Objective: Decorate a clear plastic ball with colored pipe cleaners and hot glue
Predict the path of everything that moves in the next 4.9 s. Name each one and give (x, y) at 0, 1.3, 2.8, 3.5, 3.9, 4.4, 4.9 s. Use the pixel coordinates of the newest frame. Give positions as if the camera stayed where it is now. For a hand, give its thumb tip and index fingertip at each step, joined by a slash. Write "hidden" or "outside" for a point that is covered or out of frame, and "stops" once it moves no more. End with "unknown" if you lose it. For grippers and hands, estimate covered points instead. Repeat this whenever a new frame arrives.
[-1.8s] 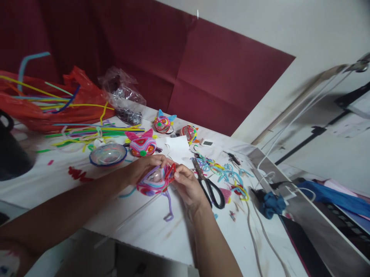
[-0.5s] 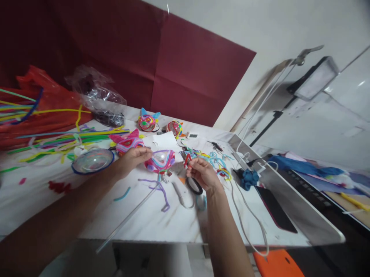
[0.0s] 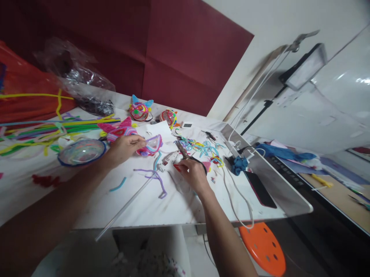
clear plastic ball decorated with pink and purple pipe cleaners: (150, 145) (149, 142) (159, 160) (179, 172) (169, 162) (152, 145) (151, 147)
white hot glue gun: (167, 162) (190, 143) (198, 136) (204, 138) (209, 136) (185, 145) (177, 149)
bent purple pipe cleaner: (157, 178) (200, 141) (200, 141) (201, 140) (210, 143) (192, 156) (188, 161)
left hand: (148, 143)/(146, 146) (147, 138)/(144, 142) (159, 143)/(158, 149) (185, 152)/(181, 150) (167, 147)/(164, 154) (149, 140)/(148, 143) (149, 144)/(148, 146)
right hand: (180, 167)/(176, 169) (193, 154)/(194, 154) (194, 157)/(191, 153) (191, 155)/(190, 150) (195, 152)/(191, 150) (182, 164)/(176, 161) (179, 168)/(173, 167)

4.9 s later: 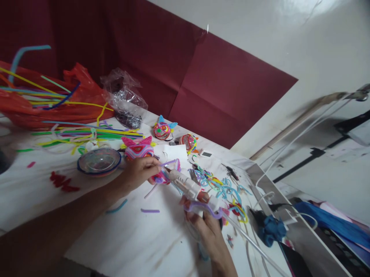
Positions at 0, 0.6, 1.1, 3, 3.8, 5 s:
white hot glue gun: (194, 192) (192, 191) (191, 191) (201, 188) (202, 188) (199, 189)
bent purple pipe cleaner: (203, 207) (202, 207) (201, 206) (210, 202) stops
right hand: (189, 211)/(183, 205) (188, 211)/(182, 206) (189, 209)/(183, 209) (196, 203)/(190, 202) (197, 204)/(189, 204) (195, 205)/(189, 209)

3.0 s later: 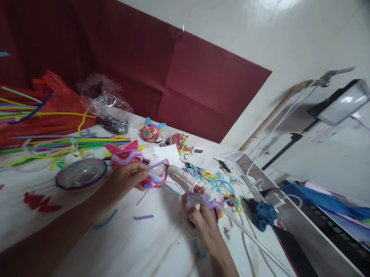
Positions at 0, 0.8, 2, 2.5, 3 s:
left hand: (150, 174)/(149, 175) (150, 172)/(148, 174) (148, 168)/(145, 170) stops
right hand: (188, 203)/(182, 203) (188, 204)/(181, 205) (186, 206)/(182, 211) (186, 208)/(182, 216) (185, 209)/(180, 215)

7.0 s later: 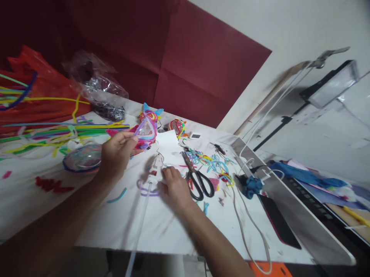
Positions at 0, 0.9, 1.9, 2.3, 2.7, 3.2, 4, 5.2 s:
clear plastic ball decorated with pink and purple pipe cleaners: (145, 133) (149, 135) (153, 139) (152, 142) (153, 145) (158, 152) (160, 155) (161, 159)
white hot glue gun: (155, 174) (145, 184) stops
bent purple pipe cleaner: (147, 192) (147, 192) (138, 189) (145, 198) stops
black-handled scissors: (196, 178) (196, 178) (196, 178) (192, 177) (191, 179) (194, 175) (199, 170) (213, 178)
left hand: (139, 138)/(134, 138) (143, 139)/(139, 141) (147, 144)/(143, 141) (150, 147)/(145, 147) (152, 146)/(146, 149) (155, 152)/(150, 154) (157, 156)/(154, 156) (160, 160)/(158, 161)
right hand: (163, 183)/(161, 173) (170, 191)/(163, 191) (147, 191)/(144, 191) (198, 173)/(195, 171) (200, 174)/(198, 171) (202, 174)/(199, 169) (200, 168)/(194, 167) (171, 156)/(165, 160)

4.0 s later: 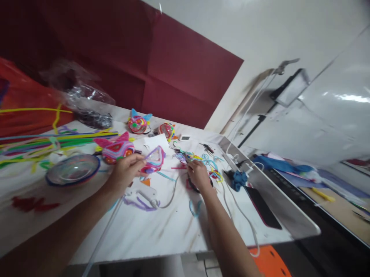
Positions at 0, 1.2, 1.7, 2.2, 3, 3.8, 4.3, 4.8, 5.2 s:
clear plastic ball decorated with pink and purple pipe cleaners: (153, 160) (154, 164) (154, 165) (152, 166) (155, 165) (157, 167) (157, 171) (155, 176) (151, 176)
short red pipe cleaner: hidden (154, 153) (154, 154) (153, 155) (156, 154) (158, 155) (156, 161) hidden hidden
black-handled scissors: (191, 171) (204, 177) stops
left hand: (149, 161)/(146, 162) (152, 165)/(151, 166) (153, 167)/(151, 169) (149, 168)/(148, 170) (149, 169)/(148, 170) (149, 168)/(148, 172) (151, 170)/(150, 172) unknown
right hand: (192, 169)/(187, 169) (163, 160)/(157, 165) (161, 161)/(157, 166) (162, 162)/(156, 164) (165, 156)/(165, 161) (167, 156)/(163, 156) (167, 160)/(158, 162) (166, 167)/(157, 169) (160, 166)/(150, 169)

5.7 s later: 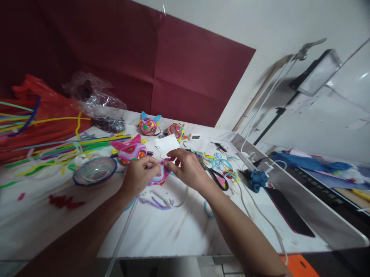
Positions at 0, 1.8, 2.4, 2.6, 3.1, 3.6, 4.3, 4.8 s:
right hand: (167, 162)/(165, 159) (167, 167)/(164, 169) (168, 167)/(165, 170) (168, 167)/(165, 170) (165, 169)/(163, 173) (162, 173)/(158, 178) (160, 182)/(156, 176) (160, 183)/(156, 177)

